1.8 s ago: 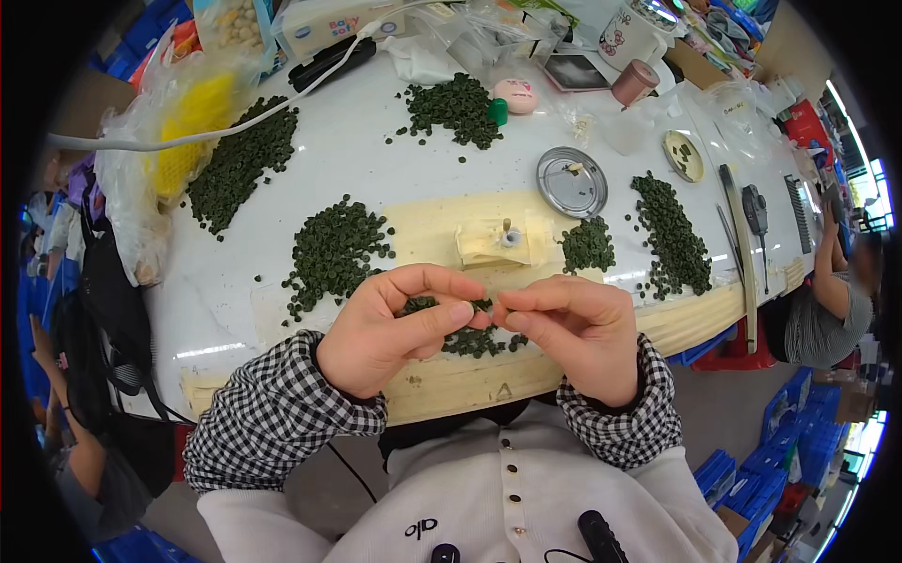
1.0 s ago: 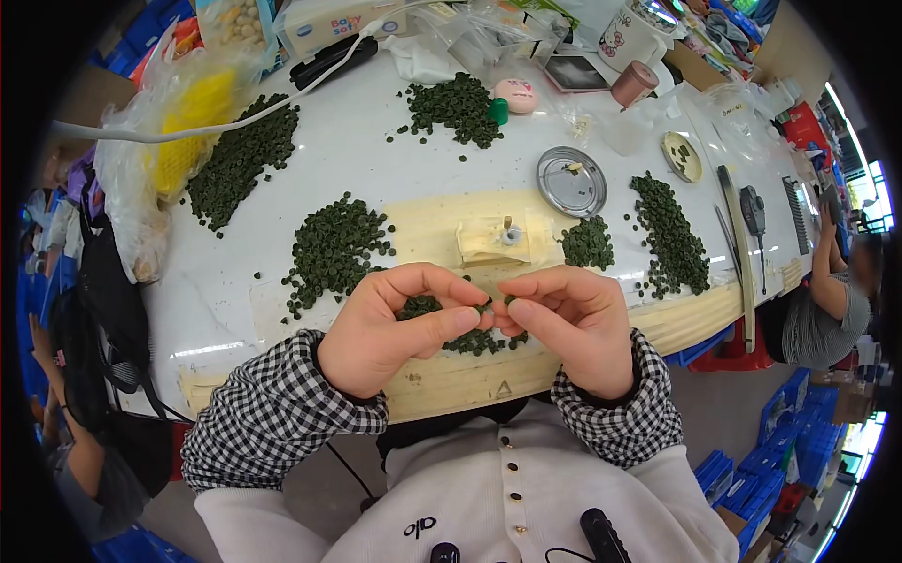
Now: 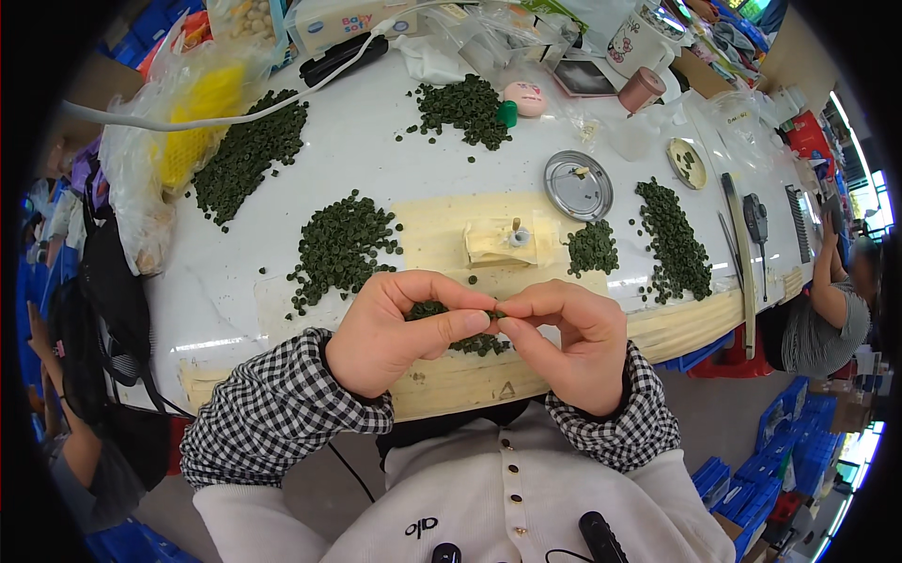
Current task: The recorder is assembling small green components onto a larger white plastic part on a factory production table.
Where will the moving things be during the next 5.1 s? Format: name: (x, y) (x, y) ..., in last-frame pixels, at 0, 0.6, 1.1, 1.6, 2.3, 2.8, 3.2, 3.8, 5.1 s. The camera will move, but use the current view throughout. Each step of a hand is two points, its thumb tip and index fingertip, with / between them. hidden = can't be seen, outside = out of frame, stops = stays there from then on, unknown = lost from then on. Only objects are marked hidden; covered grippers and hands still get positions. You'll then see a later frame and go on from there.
small green component: (490, 315) (491, 317) (483, 305) (483, 297) (478, 292) (476, 296) (477, 298) (486, 313) (487, 316)
handful of green components: (426, 310) (426, 311) (422, 303) (412, 298) (403, 302) (402, 306) (401, 305) (409, 315) (409, 319)
left hand: (474, 320)/(483, 309) (473, 321)/(487, 311) (466, 307)/(480, 300) (467, 307)/(468, 295) (456, 304)/(462, 290) (462, 307)/(467, 293) (460, 308)/(468, 288) (467, 324)/(476, 308) (469, 329)/(475, 312)
right hand: (510, 328)/(505, 310) (507, 325)/(509, 307) (504, 330)/(492, 303) (506, 329)/(496, 297) (506, 326)/(492, 293) (501, 329)/(484, 297) unknown

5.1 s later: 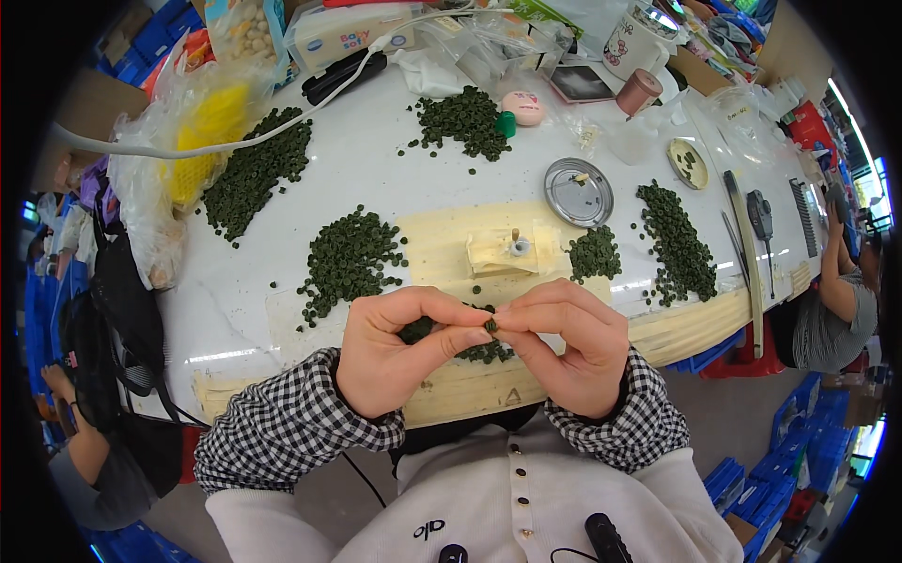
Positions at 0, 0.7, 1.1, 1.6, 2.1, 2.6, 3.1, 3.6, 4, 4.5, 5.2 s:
thin wooden-handled glue pick: (516, 235) (516, 235) (516, 235) (516, 235) (516, 235) (559, 249) (517, 290) (535, 234) (518, 233) stops
small green component: (490, 325) (487, 326) (486, 328) (486, 324) (486, 314) (487, 315) (489, 317) (489, 316) (484, 308) stops
left hand: (473, 338)/(479, 322) (470, 340)/(477, 324) (472, 342)/(479, 326) (472, 336)/(478, 320) (468, 329)/(476, 307) (469, 329)/(477, 310) (470, 334)/(478, 315) (472, 331)/(479, 312) (466, 326)/(474, 304) stops
right hand: (508, 332)/(505, 316) (503, 332)/(504, 317) (504, 335)/(505, 322) (505, 331)/(503, 315) (544, 246)/(550, 219) (567, 249)/(577, 237) (525, 288)/(522, 279) (548, 229)/(556, 219) (553, 274)/(546, 238) (516, 342)/(495, 301) (512, 341)/(492, 308)

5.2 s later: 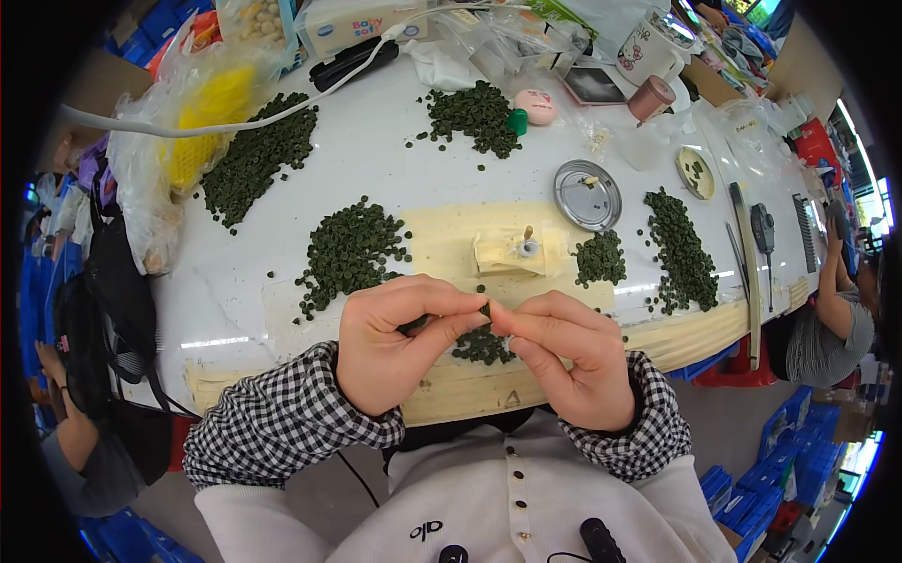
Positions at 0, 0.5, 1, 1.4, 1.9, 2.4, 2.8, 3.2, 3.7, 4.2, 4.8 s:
small green disc: hidden hidden hidden (579, 312) (561, 316) (540, 319) (548, 330) (538, 332) (527, 323) (527, 321) (502, 332)
handful of green components: (413, 325) (411, 319) (419, 317) (420, 316) (436, 342) (434, 327) stops
left hand: (469, 321)/(480, 303) (463, 324)/(471, 305) (471, 324)/(475, 307) (473, 335)/(469, 327) (464, 297)/(495, 302) (468, 297)/(506, 304) (470, 315)/(492, 310) (473, 312)/(493, 303) (472, 318)/(489, 310) (476, 326)/(489, 307) (480, 337)/(488, 324)
right hand: (516, 344)/(498, 309) (522, 344)/(501, 304) (542, 326)/(528, 295) (593, 322)/(601, 313) (580, 309)/(586, 301) (554, 334)/(548, 316) (553, 342)/(536, 316) (546, 345)/(531, 320) (534, 341)/(522, 314) (532, 337)/(524, 311) (512, 342)/(505, 322)

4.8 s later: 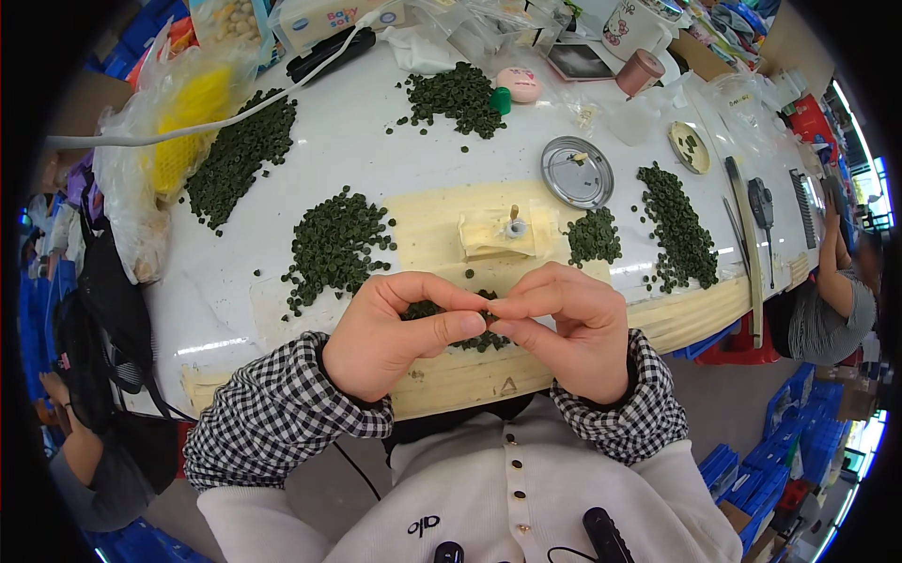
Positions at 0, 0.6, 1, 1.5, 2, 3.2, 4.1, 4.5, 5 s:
thin wooden-handled glue pick: (514, 213) (514, 213) (514, 213) (514, 213) (514, 213) (514, 213) (547, 229) (568, 239) (518, 270)
small green component: (485, 315) (486, 325) (473, 294) (472, 288) (472, 292) (484, 315) (474, 296) stops
handful of green components: (421, 310) (419, 314) (399, 298) (394, 301) (395, 302) (405, 317) (396, 302) stops
left hand: (470, 324)/(477, 310) (473, 334)/(478, 315) (460, 304)/(463, 286) (459, 304)/(463, 283) (458, 305)/(464, 288) (466, 327)/(473, 310) (460, 308)/(459, 291) (458, 313)/(453, 299) (457, 315)/(464, 298)
right hand: (503, 328)/(494, 308) (503, 335)/(491, 315) (498, 326)/(487, 294) (498, 321)/(485, 288) (499, 324)/(483, 290) (504, 323)/(498, 307) (529, 218)/(533, 194) (580, 238)/(595, 224) (512, 280)/(514, 264)

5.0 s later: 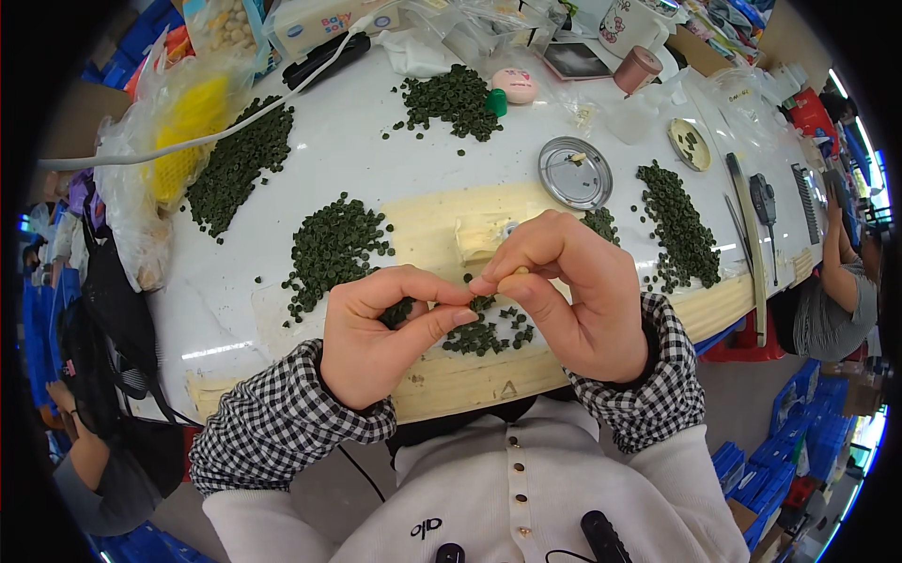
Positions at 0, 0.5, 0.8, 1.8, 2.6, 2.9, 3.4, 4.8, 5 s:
thin wooden-handled glue pick: (513, 276) (517, 268) (517, 221) stops
small green component: (476, 304) (474, 304) (467, 296) (465, 286) (466, 291) (466, 293) (467, 293) hidden hidden
left hand: (456, 320)/(462, 303) (458, 317)/(460, 302) (453, 308)/(452, 292) (453, 305)/(460, 284) (451, 305)/(457, 288) (452, 307)/(458, 290) (450, 307)/(457, 286) (438, 284)/(468, 286) (429, 272)/(466, 270)
right hand: (507, 286)/(510, 269) (524, 260)/(527, 247) (528, 219)/(541, 209) (505, 319)/(477, 280) (509, 323)/(476, 288) (510, 323)/(475, 287) (506, 322)/(477, 283) (604, 300)/(608, 292) (584, 303)/(593, 297)

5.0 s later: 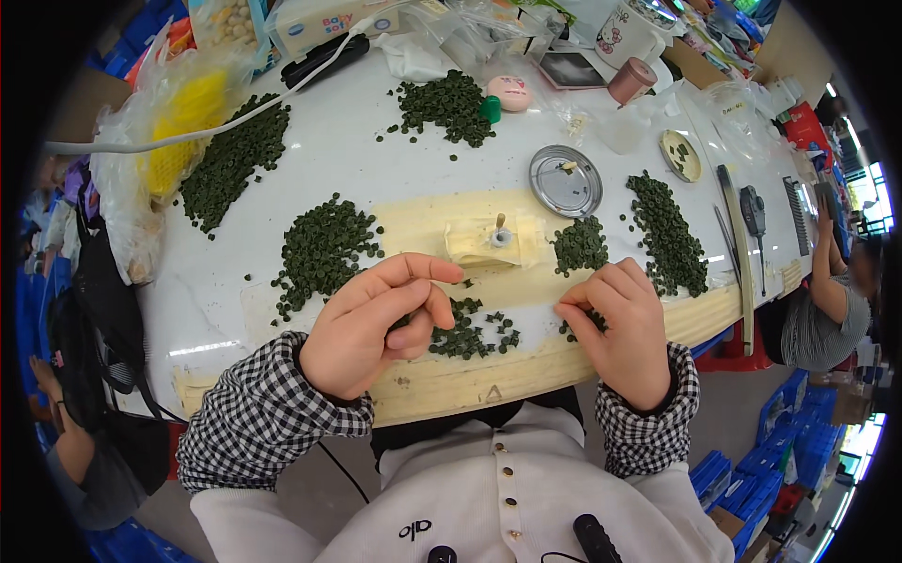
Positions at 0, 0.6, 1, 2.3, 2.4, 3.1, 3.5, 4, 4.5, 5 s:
small green disc: hidden hidden (527, 306) (478, 304) (478, 304) (469, 314) hidden hidden hidden hidden
handful of green components: (399, 322) (399, 313) (400, 305) (397, 303) (397, 303) (393, 310) (383, 309) (381, 312) stops
left hand: (417, 275)/(454, 274) (428, 279)/(466, 287) (445, 308)/(458, 297) (443, 305)/(452, 289) (440, 313)/(447, 295) (453, 330)/(453, 310) (449, 324)/(446, 306) (449, 326)/(449, 306) (444, 316)/(447, 290) (439, 317)/(448, 290)
right hand: (571, 309)/(580, 303) (549, 311)/(559, 305) (543, 313)/(538, 293) (492, 315)/(490, 296) (491, 317)/(490, 296) (483, 322)/(482, 303) (486, 324)/(474, 302) (481, 336)/(467, 310) (485, 329)/(466, 297) (482, 329)/(466, 298)

